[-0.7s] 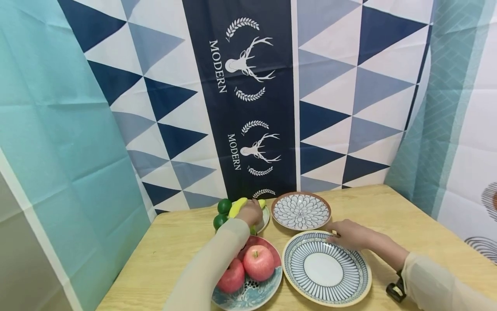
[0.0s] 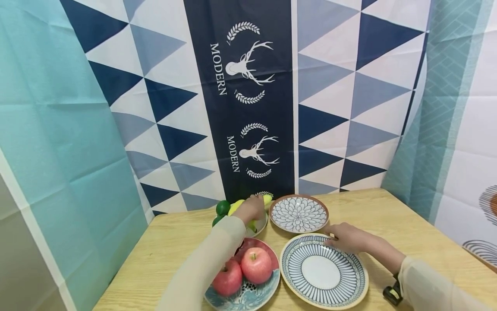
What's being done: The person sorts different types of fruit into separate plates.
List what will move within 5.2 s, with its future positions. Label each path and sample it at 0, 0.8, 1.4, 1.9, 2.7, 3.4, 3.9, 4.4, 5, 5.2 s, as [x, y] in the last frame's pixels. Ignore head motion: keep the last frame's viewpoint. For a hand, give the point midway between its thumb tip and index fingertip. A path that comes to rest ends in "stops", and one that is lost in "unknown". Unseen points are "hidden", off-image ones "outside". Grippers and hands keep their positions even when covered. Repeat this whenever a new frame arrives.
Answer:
long yellow banana: [258, 209] [264, 209] [292, 218] [317, 248] [329, 277] stops
left hand: [267, 205] [282, 205] [311, 220] [336, 250] [351, 280] [353, 283] [350, 274] [328, 230] [270, 202] [261, 204]

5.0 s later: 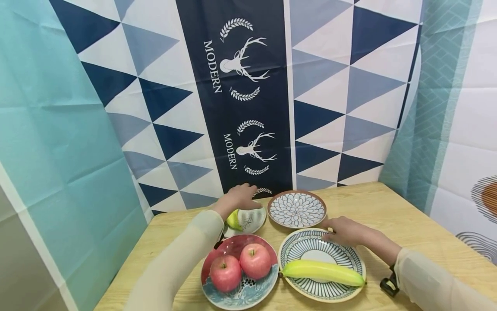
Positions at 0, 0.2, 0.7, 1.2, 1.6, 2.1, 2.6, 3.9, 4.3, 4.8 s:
curved yellow banana: [232, 218] [232, 218] [232, 218] [234, 218] [235, 218] [236, 218] [237, 218] [240, 212] [241, 208] [260, 196]
left hand: [268, 198] [259, 201] [254, 204] [254, 204] [255, 206] [254, 208] [259, 208] [252, 210] [253, 205] [274, 195]

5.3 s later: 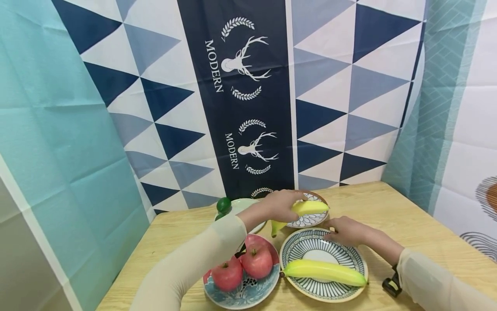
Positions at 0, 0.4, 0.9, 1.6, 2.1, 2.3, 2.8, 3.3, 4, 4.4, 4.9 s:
curved yellow banana: [299, 209] [309, 222] [315, 239] [322, 251] stops
left hand: [310, 208] [319, 224] [325, 238] [334, 249] [337, 250] [337, 250] [337, 248] [338, 248] [317, 225] [285, 208] [255, 206]

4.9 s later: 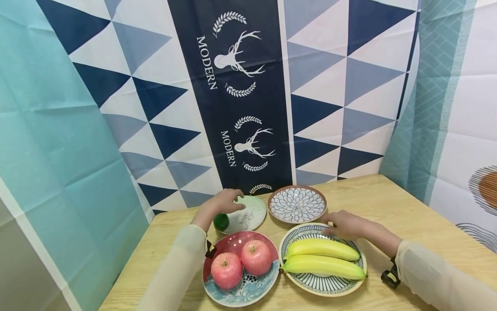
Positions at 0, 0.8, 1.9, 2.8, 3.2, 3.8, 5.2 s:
green lime: [221, 221] [221, 221] [222, 220] [223, 220] [223, 220] [223, 220] [254, 183]
left hand: [253, 203] [239, 217] [238, 221] [238, 222] [238, 222] [238, 222] [268, 189]
right hand: [331, 233] [331, 233] [332, 230] [330, 194] [329, 199] stops

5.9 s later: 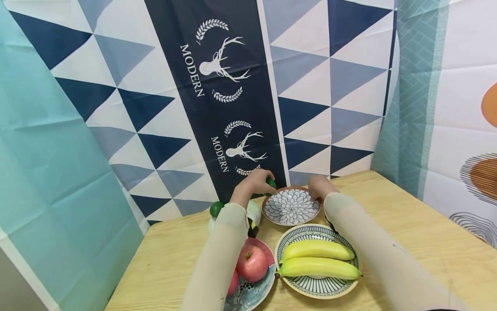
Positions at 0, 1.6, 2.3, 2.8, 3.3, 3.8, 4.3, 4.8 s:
green lime: [269, 185] [296, 203] stops
left hand: [284, 187] [313, 204] [303, 196] [265, 193] [237, 196] [231, 201] [232, 204] [233, 209]

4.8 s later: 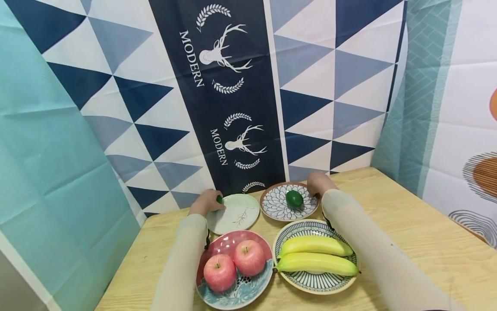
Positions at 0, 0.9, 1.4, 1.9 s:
green lime: [218, 200] [226, 192] [241, 183] [256, 181]
left hand: [232, 203] [241, 195] [255, 188] [270, 185]

